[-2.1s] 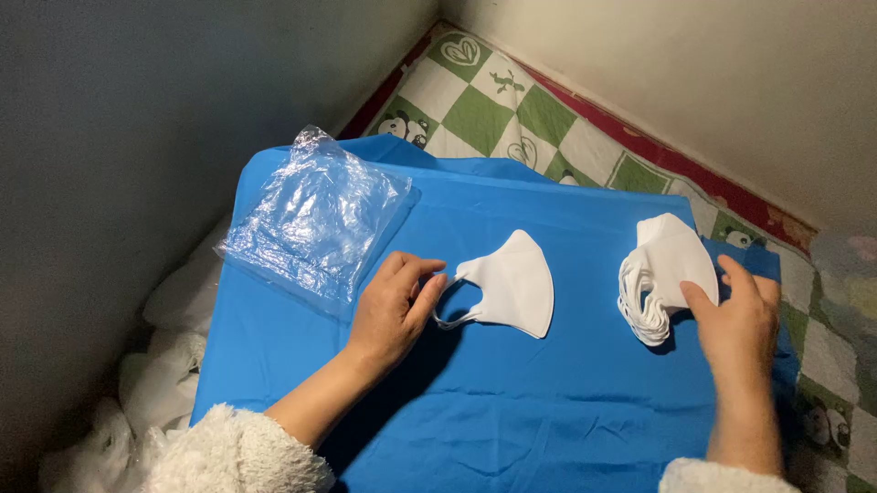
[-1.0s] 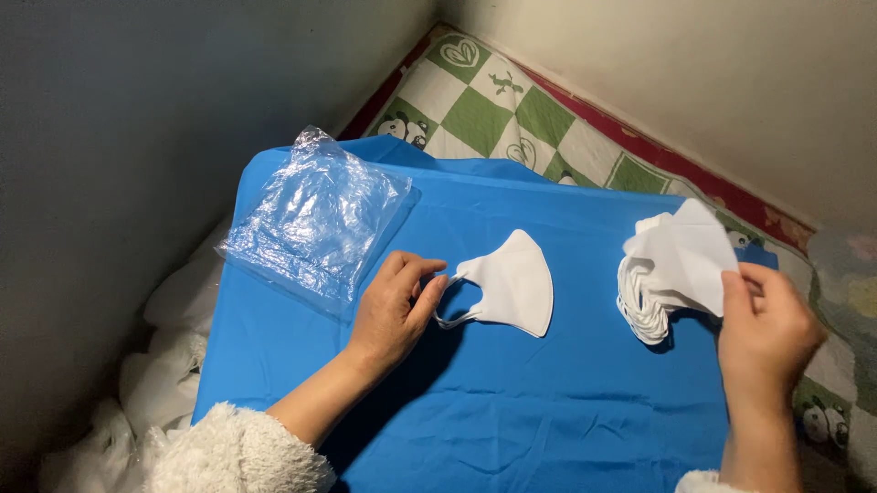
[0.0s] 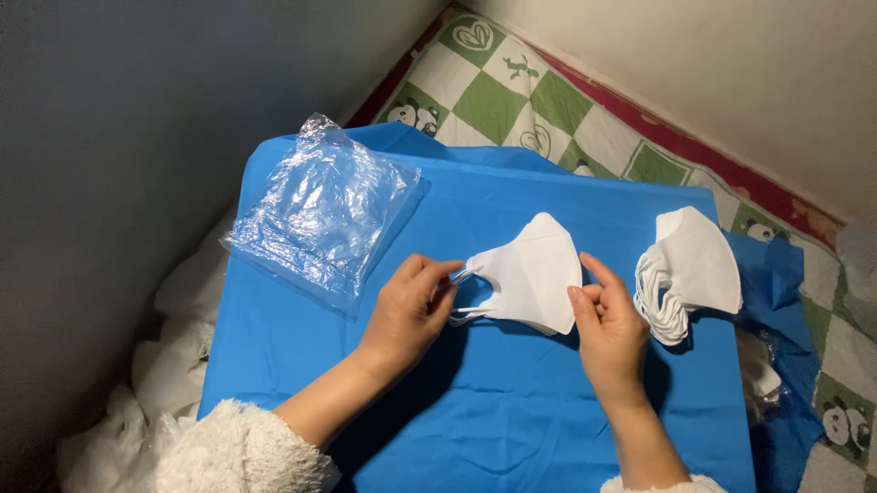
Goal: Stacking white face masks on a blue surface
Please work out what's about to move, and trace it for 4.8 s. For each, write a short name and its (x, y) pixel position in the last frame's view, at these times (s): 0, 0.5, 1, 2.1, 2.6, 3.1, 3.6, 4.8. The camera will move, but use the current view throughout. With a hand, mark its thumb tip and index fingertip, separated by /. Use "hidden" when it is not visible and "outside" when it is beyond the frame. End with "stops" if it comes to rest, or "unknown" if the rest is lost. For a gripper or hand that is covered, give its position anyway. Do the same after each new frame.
white face mask: (700, 260) (700, 260) (700, 260) (704, 255) (699, 257) (556, 279) (530, 279) (525, 280)
left hand: (451, 287)/(462, 265) (446, 289)/(457, 270) (459, 285)/(451, 256) (453, 276)/(451, 250) (454, 278)/(452, 252) (486, 315)/(475, 247) (451, 284)/(460, 256) (447, 287)/(461, 271)
right hand: (579, 290)/(587, 259) (562, 290)/(559, 267) (599, 288)/(600, 268) (714, 281)/(743, 264) (750, 274)/(760, 266) (596, 306)/(605, 283) (571, 299)/(580, 268) (559, 298)/(556, 274)

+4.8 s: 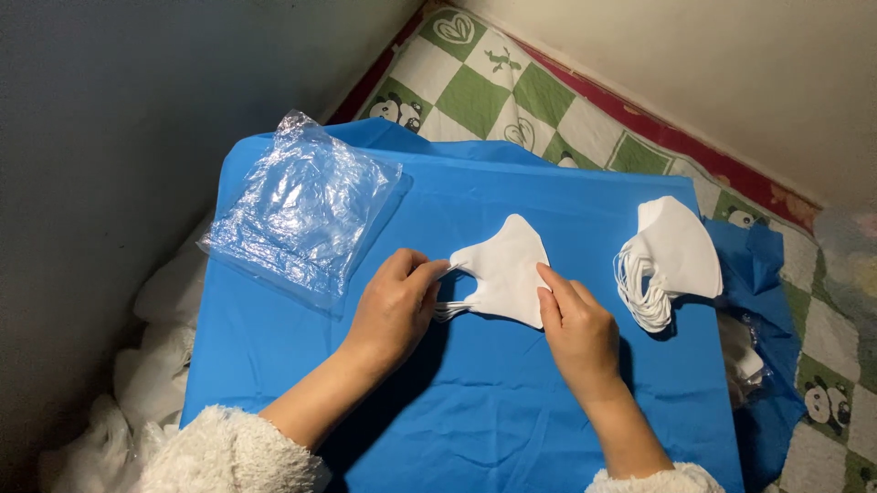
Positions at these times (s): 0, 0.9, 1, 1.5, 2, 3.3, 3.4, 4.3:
white face mask: (682, 249) (682, 249) (682, 249) (681, 248) (680, 248) (682, 245) (684, 247) (517, 266)
left hand: (431, 282)/(445, 266) (447, 281)/(442, 253) (447, 281)/(442, 255) (447, 281)/(444, 255) (448, 281)/(443, 255) (448, 283)/(444, 257) (447, 282)/(443, 256) (444, 276)/(450, 243)
right hand: (543, 290)/(540, 265) (689, 277)/(730, 249) (685, 279)/(720, 253) (681, 282)/(714, 252) (686, 285)/(712, 266) (717, 275)/(722, 268) (730, 276)/(733, 275) (560, 289)/(574, 258)

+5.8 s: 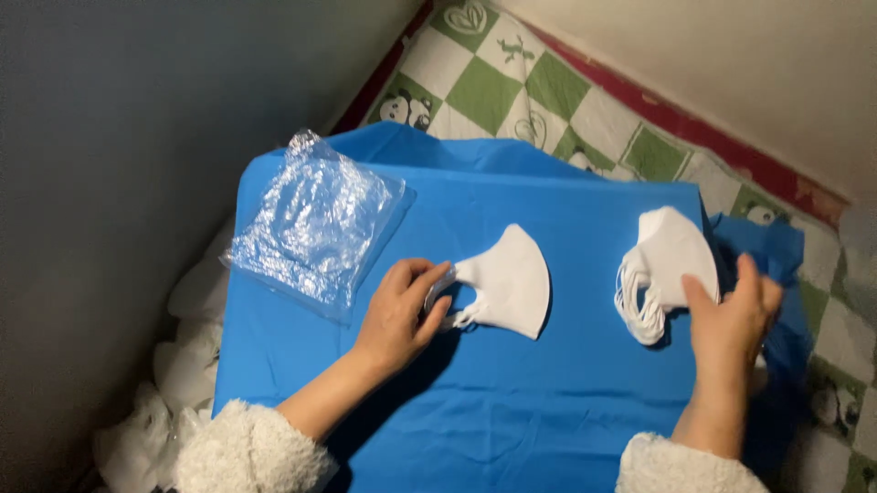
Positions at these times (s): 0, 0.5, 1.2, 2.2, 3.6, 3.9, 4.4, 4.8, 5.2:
white face mask: (678, 257) (679, 258) (680, 259) (540, 304) (505, 285) (504, 282) stops
left hand: (445, 298)/(446, 264) (445, 302)/(447, 268) (446, 303)/(449, 268) (458, 357)/(447, 255) (434, 294)/(449, 276) (429, 290)/(444, 273) (440, 294)/(442, 268) stops
right hand: (689, 280)/(746, 256) (677, 287)/(722, 262) (699, 282)/(722, 260) (592, 319)/(613, 309) (543, 297)/(535, 272) (541, 290)/(530, 267) (689, 281)/(730, 249) (675, 283)/(719, 253) (717, 283)/(727, 267)

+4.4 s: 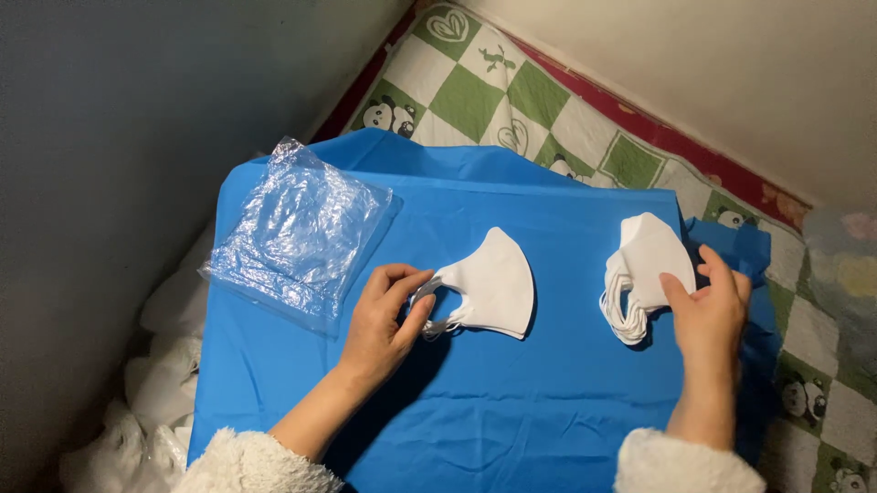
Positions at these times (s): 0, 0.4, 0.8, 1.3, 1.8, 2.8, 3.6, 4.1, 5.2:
white face mask: (658, 260) (658, 259) (663, 263) (567, 289) (491, 280) stops
left hand: (428, 298)/(430, 271) (428, 299)/(430, 273) (431, 301)/(432, 274) (432, 328)/(430, 261) (425, 298)/(428, 266) stops
right hand: (667, 281)/(706, 248) (654, 282)/(695, 252) (694, 281)/(703, 266) (609, 310)/(624, 285) (530, 298)/(539, 263) (626, 284)/(636, 265) (655, 288)/(698, 258) (653, 290)/(702, 249) (676, 285)/(688, 268)

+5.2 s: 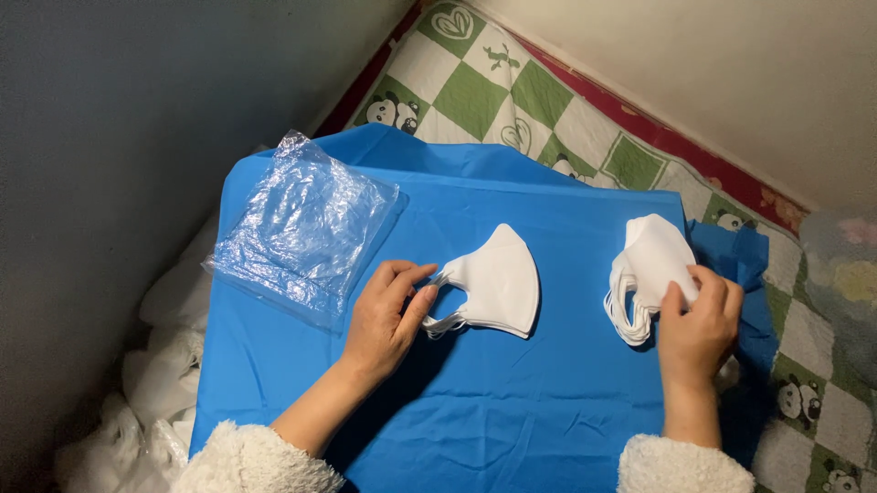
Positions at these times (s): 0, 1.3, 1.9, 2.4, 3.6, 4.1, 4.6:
white face mask: (660, 260) (499, 279) (494, 280) (499, 281) (499, 281) hidden hidden
white face mask: hidden (660, 260) (660, 260) (660, 260) (661, 274) (515, 282) (498, 280)
right hand: (681, 286)/(693, 269) (537, 287)/(539, 262) (532, 286)/(521, 269) (633, 277)/(651, 251) (701, 290)/(719, 280) (556, 298)/(566, 269) (540, 293)/(544, 268)

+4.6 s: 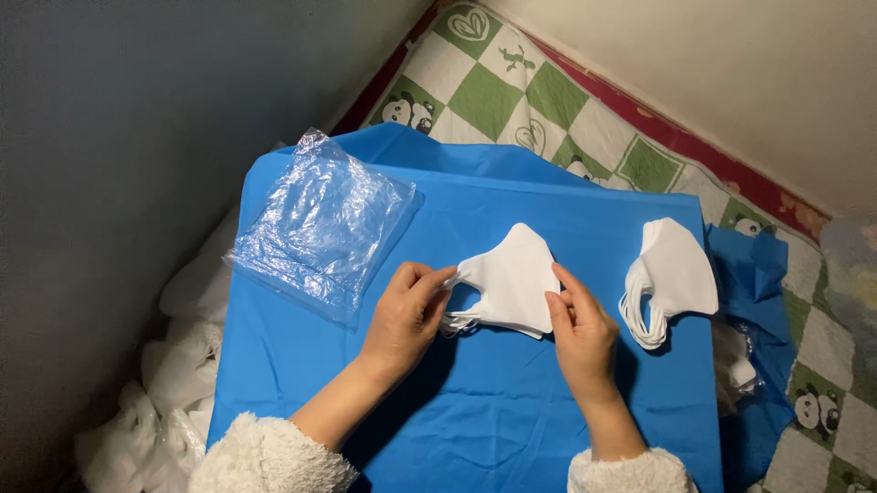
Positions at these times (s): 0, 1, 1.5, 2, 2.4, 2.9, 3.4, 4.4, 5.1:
white face mask: (681, 268) (681, 268) (681, 268) (681, 268) (681, 265) (682, 268) (567, 298) (511, 280) (516, 279)
left hand: (446, 290)/(454, 269) (454, 291)/(447, 262) (449, 289)/(447, 260) (449, 289)/(446, 260) (450, 289)/(446, 260) (450, 289)/(447, 260) (466, 330)/(460, 259) (442, 294)/(456, 270) (456, 292)/(449, 262)
right hand: (553, 295)/(557, 269) (616, 289)/(624, 269) (688, 295)/(738, 262) (682, 296)/(713, 268) (680, 295)/(717, 259) (716, 288)/(723, 283) (606, 323)/(621, 298) (545, 296)/(538, 274) (628, 295)/(638, 268)

